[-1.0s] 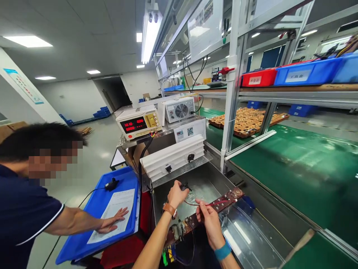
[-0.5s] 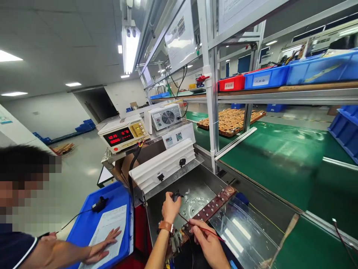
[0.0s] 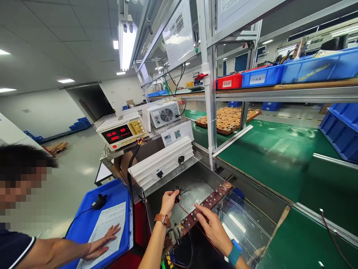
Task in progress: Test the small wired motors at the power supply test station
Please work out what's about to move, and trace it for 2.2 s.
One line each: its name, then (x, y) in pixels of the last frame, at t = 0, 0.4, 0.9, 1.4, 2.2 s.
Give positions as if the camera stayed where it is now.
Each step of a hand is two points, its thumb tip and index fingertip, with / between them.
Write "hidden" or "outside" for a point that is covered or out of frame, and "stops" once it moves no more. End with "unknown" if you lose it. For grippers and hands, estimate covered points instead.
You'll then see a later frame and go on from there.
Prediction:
black plastic motor housing: (177, 197) (179, 197) (179, 196) (194, 194) (275, 253)
left hand: (178, 189)/(175, 193) (181, 189)/(179, 194) (179, 187)/(178, 191) (199, 197)/(191, 193) outside
right hand: (197, 213)/(192, 204) (188, 205)/(188, 198) (186, 217)/(185, 212) (199, 194)/(200, 193) (275, 234)/(269, 242)

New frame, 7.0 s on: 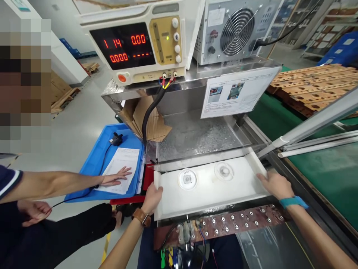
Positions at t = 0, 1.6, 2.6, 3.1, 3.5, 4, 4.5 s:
small motor with red wire: hidden outside (190, 188) (190, 187) stops
white plastic test fixture tray: (208, 185) (213, 195) stops
left hand: (163, 186)/(164, 182) outside outside (198, 244)/(209, 232) (183, 234)/(189, 222) (184, 226)/(187, 214) (184, 225)/(186, 214)
right hand: (259, 174)/(265, 180) outside (187, 185)/(191, 180) stops

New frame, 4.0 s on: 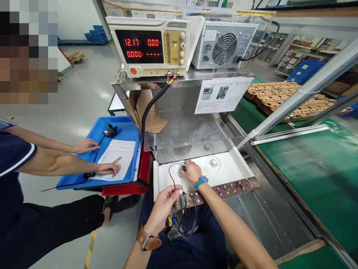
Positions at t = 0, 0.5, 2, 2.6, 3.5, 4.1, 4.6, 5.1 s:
left hand: (181, 189)/(182, 187) (181, 189)/(181, 188) (194, 186)/(192, 184) stops
right hand: (180, 170)/(184, 166) (179, 170)/(184, 167) (198, 174)/(197, 174) (198, 174)/(197, 174) outside unknown

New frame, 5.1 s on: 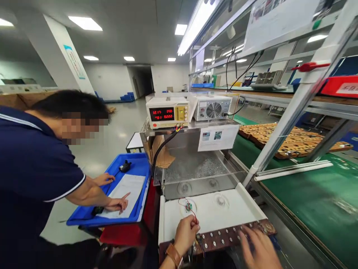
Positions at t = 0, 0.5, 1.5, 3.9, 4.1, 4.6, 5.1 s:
left hand: (196, 227)/(198, 226) (197, 228)/(199, 228) (185, 217)/(186, 219) outside outside outside outside
right hand: (238, 235)/(237, 225) (196, 197)/(193, 195) (187, 208)/(190, 205) unknown

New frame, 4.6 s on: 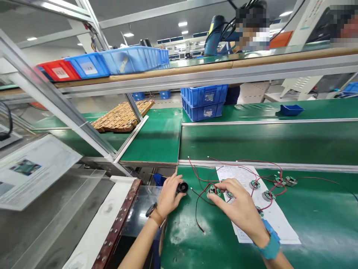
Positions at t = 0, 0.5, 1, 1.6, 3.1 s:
black plastic motor housing: (182, 188) (179, 235) (176, 244) (177, 248) outside
small motor with red wire: (213, 192) (180, 228) (176, 245) (178, 249) (169, 268)
left hand: (183, 193)/(184, 183) (183, 239)/(177, 227) (182, 250)/(177, 234) (183, 252)/(177, 238) outside/(167, 256)
right hand: (210, 194)/(215, 190) (180, 232)/(184, 222) (175, 255)/(177, 237) (176, 260)/(176, 244) (176, 259)/(168, 242)

